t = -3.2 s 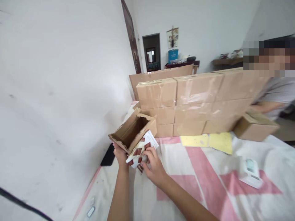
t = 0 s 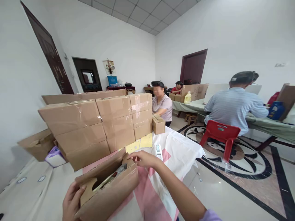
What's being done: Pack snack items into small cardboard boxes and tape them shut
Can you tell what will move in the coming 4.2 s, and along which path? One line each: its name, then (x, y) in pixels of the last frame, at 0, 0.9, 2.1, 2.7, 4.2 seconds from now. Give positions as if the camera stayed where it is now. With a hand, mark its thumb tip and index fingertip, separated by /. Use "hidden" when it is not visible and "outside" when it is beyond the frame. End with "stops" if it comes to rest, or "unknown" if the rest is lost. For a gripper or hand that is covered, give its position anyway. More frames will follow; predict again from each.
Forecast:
small taped cardboard box: (108, 186) (108, 190) (111, 190) (122, 177) (119, 176)
right hand: (137, 163)/(126, 160) (128, 168)/(129, 155) (131, 166)/(129, 157) (140, 158)/(138, 152) (163, 145)/(160, 144)

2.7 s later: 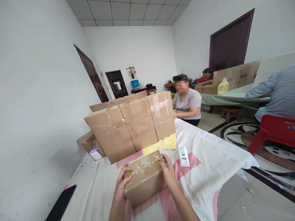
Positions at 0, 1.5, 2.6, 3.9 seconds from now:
right hand: (161, 162)/(159, 155) (188, 148)/(185, 147) stops

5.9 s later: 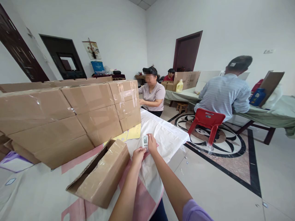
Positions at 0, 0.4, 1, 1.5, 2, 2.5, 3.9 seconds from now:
small white label printer: (145, 142) (145, 142) (140, 147) (140, 147) hidden hidden hidden
left hand: (147, 148)/(145, 153) (147, 151)/(145, 154) (133, 151)/(136, 156) (131, 158)/(129, 156) (111, 169)/(114, 160) (105, 172)/(106, 159) (107, 173)/(110, 160)
right hand: (150, 135)/(146, 137) (149, 135)/(146, 137) (140, 146)/(138, 144) (133, 143)/(132, 147) (112, 154)/(113, 157) (107, 153)/(106, 156) (106, 157)/(108, 157)

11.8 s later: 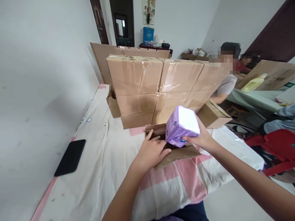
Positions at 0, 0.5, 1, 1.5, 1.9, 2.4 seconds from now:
small brown cardboard box: (171, 149) (169, 155) (169, 154) (170, 150) (169, 153) (168, 153)
purple tissue pack: (182, 126) (182, 133) (164, 137) (167, 135) (166, 136) (165, 142)
left hand: (171, 149)/(165, 149) (154, 140)/(151, 143) (149, 138)/(148, 141) (150, 135)/(148, 131) (150, 136)/(151, 132) (151, 135)/(152, 132)
right hand: (181, 135)/(184, 113) (185, 141)/(181, 121) (165, 147)/(164, 122) (165, 145)/(169, 124) (167, 149)/(167, 126) (165, 156)/(165, 134)

